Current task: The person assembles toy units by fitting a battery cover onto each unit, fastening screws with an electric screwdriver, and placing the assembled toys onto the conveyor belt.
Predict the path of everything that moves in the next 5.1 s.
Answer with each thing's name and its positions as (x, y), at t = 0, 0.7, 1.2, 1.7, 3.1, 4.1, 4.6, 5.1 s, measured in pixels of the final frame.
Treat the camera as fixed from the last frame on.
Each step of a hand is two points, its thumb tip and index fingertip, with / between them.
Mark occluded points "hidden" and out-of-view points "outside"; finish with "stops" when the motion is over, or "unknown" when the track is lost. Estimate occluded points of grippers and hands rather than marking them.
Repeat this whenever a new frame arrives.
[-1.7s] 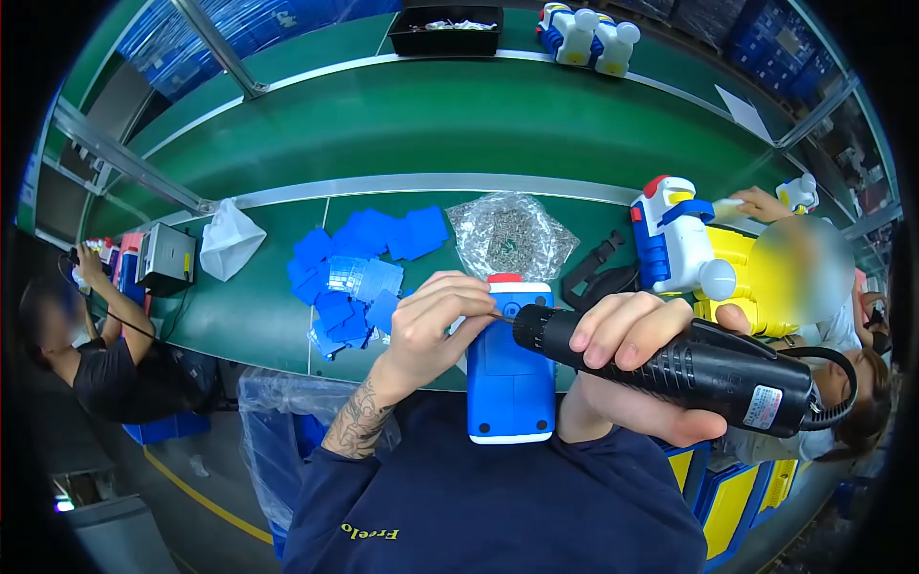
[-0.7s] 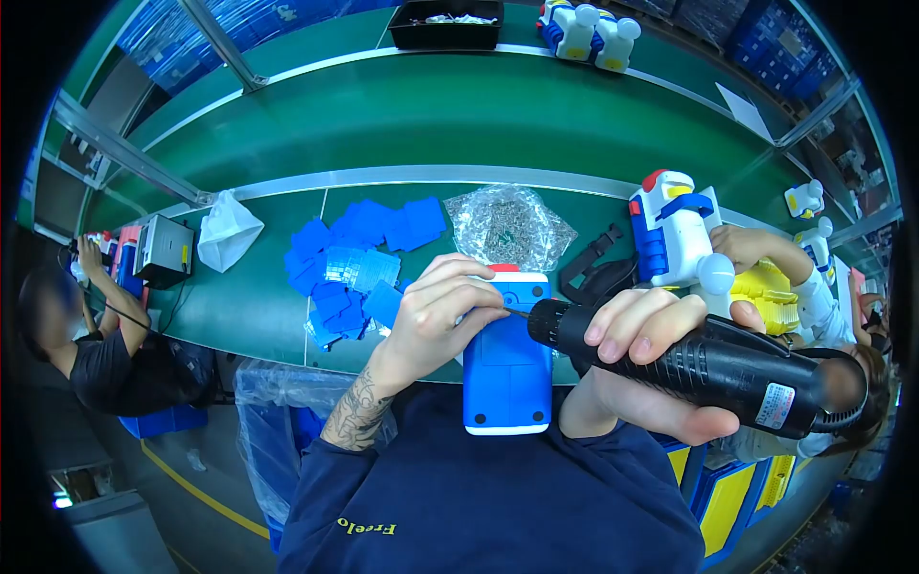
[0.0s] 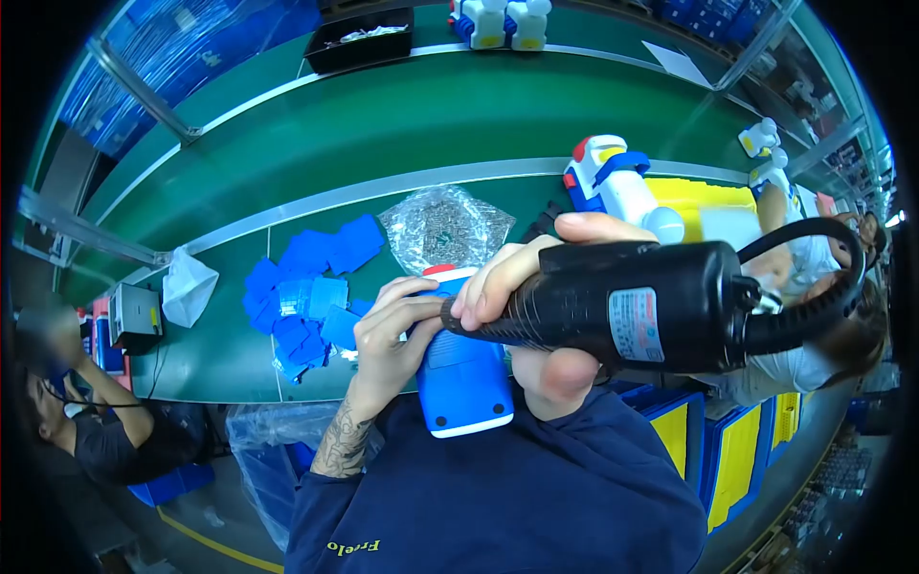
black electric screwdriver: (603, 304) (470, 213) (447, 203) (459, 218) (469, 255) (499, 245) stops
white and blue toy projector: (462, 359) (443, 365) (444, 362) (445, 363) (431, 356) (377, 323) (397, 337) (395, 334)
left hand: (446, 317)/(443, 308) (421, 320)/(435, 302) (436, 319)/(436, 296) (440, 322)/(437, 300) (435, 322)/(411, 270) (323, 336)/(308, 292) (344, 357)/(301, 285) (368, 369)/(307, 286)
right hand: (539, 412)/(570, 201) (405, 285)/(447, 156) (376, 273)/(432, 184) (393, 292)/(438, 169) (402, 315)/(448, 186) (457, 276)/(468, 214) (458, 312)/(475, 230) (432, 334)/(431, 258)

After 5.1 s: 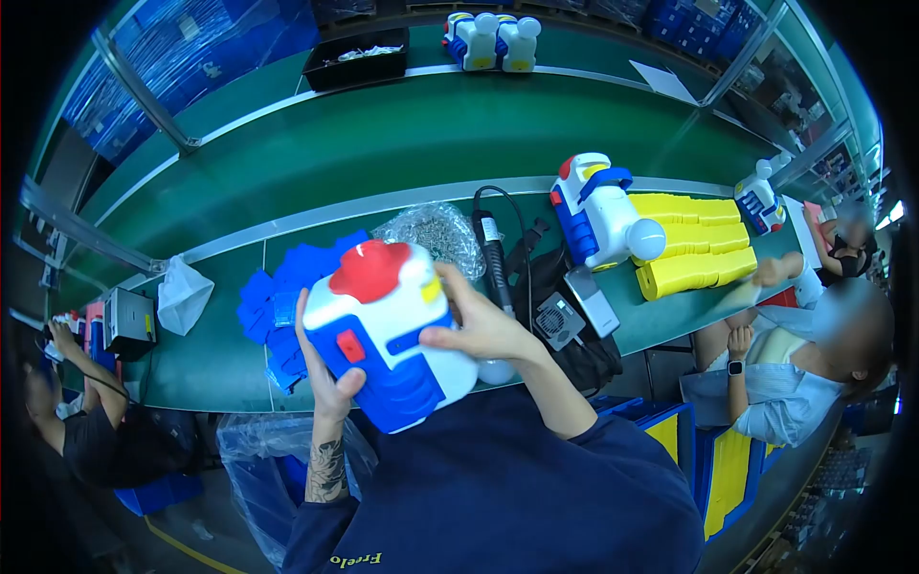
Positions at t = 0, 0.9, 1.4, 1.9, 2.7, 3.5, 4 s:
white and blue toy projector: (388, 337) (376, 101) (513, 141) stops
white and blue toy projector with yellow inserts: (595, 211) (595, 211) (595, 211) (595, 212) (588, 212) (431, 331) (419, 330)
left hand: (361, 370)/(303, 293) (271, 352)/(223, 332) (310, 344)/(261, 314) (342, 344)/(299, 303) (352, 360)/(332, 329) (323, 353)/(385, 309) (310, 375)/(357, 290)
right hand: (422, 339)/(422, 268) (440, 116)/(407, 115) (507, 120)/(492, 89) (582, 197)/(607, 144) (580, 209)/(609, 155) (453, 357)/(438, 404) (436, 341)/(442, 354)

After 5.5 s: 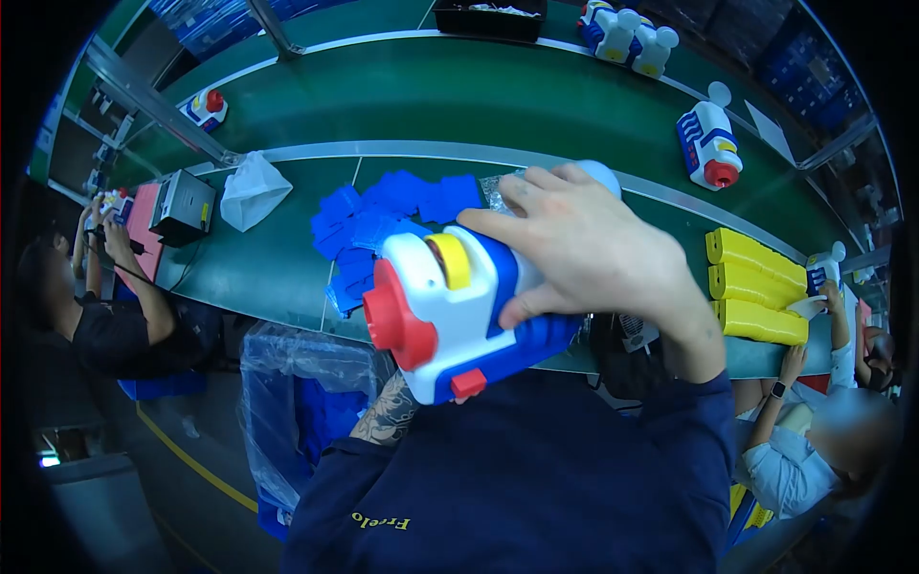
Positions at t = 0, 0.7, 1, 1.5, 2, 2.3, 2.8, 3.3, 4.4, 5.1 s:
white and blue toy projector with yellow inserts: (481, 304) (508, 289) (512, 271) (293, 212) (234, 237) (213, 246) stops
white and blue toy projector with empty slots: (204, 110) (204, 110) (204, 110) (204, 110) (204, 110) (204, 110) (204, 110) (204, 110) (300, 57) (553, 325)
left hand: (487, 294)/(538, 315) (468, 306)/(444, 265) (468, 337)/(413, 246) (330, 338)/(303, 310) (312, 388)/(294, 371) (319, 342)/(313, 330) (293, 303)/(280, 290) (280, 291)/(268, 284) (283, 295)/(273, 286) (520, 354)/(497, 286)
right hand: (514, 307)/(479, 216) (527, 266)/(548, 249) (509, 304)/(522, 233) (255, 253)/(224, 187) (200, 250)/(187, 223) (209, 281)/(186, 266) (349, 136)/(348, 121) (278, 91)/(283, 66) (365, 39)/(389, 6) (600, 367)/(626, 284)

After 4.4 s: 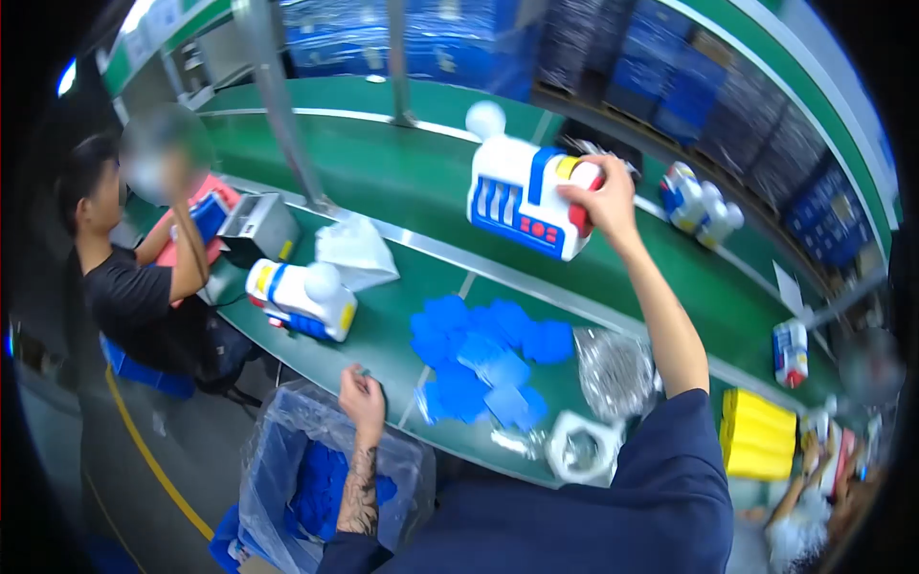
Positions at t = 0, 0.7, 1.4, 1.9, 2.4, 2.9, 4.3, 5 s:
white and blue toy projector with empty slots: (531, 197) (650, 462) (678, 465) (647, 407) (639, 429) (624, 451) (599, 461) (607, 465)
left hand: (366, 379)/(359, 367) (614, 485)/(604, 434) (631, 496)/(655, 406) (632, 429)/(605, 367) (622, 408)/(609, 366) (607, 427)/(601, 400) (621, 429)/(619, 400) (513, 422)/(513, 378)
right hand: (561, 192)/(584, 166) (666, 496)/(689, 442) (664, 454)/(701, 426) (655, 450)/(660, 410) (650, 448)/(681, 408) (660, 440)/(683, 443) (645, 438)/(637, 423) (650, 435)/(652, 411)

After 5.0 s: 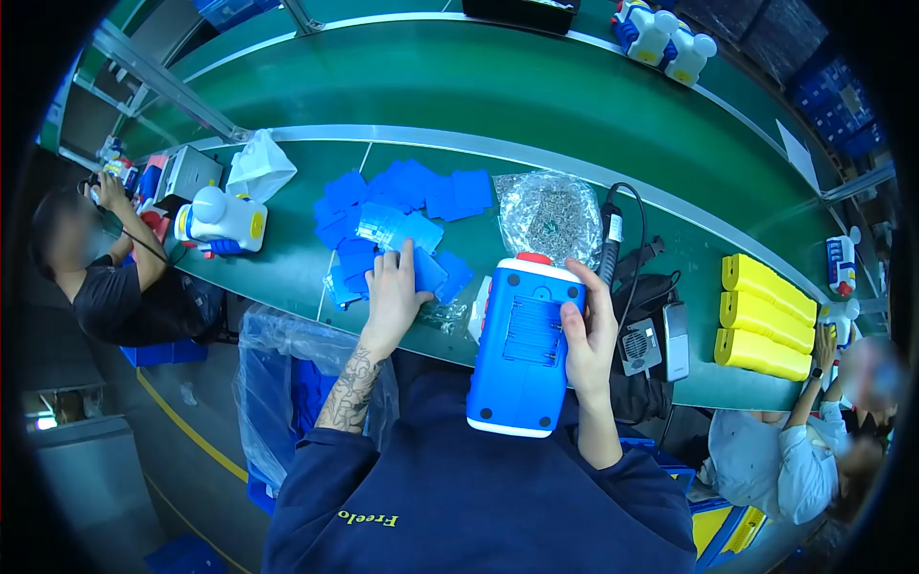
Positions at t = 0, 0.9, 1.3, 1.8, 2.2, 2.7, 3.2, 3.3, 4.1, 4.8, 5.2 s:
black electric screwdriver: (610, 251) (610, 251) (610, 251) (610, 251) (610, 251) (610, 251) (611, 260) (611, 262) (818, 313) (779, 376) (790, 367)
blue battery cover: (419, 270) (539, 332) (532, 319) (527, 318) (526, 313) (546, 322) stops
left hand: (423, 296)/(408, 244) (544, 329)/(561, 301) (527, 324)/(531, 262) (514, 260)/(521, 236) (540, 239)/(552, 225) (541, 235)/(536, 234) (541, 219)/(538, 213) (541, 215)/(536, 208) (540, 248)/(552, 204) (558, 305)/(588, 263) (566, 309)/(595, 268)
right hand: (568, 303)/(573, 268) (592, 277)/(581, 246) (559, 298)/(564, 253) (564, 319)/(576, 253) (569, 330)/(585, 258) (610, 275)/(639, 249) (590, 279)/(625, 255) (588, 281)/(621, 261) (790, 343)/(782, 262) (759, 454)/(797, 302) (752, 412)/(777, 277)

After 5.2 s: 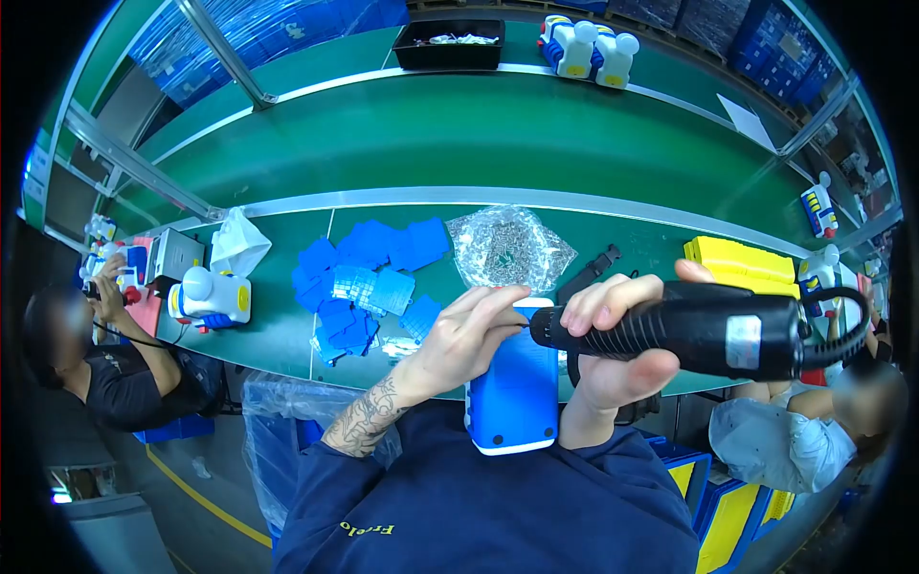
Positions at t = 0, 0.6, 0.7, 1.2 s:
black electric screwdriver: (672, 330) (630, 275) (622, 272) (582, 274)
right hand: (665, 381)/(686, 250) (587, 311)/(621, 222) (583, 307)/(616, 222) (535, 308)/(585, 228)

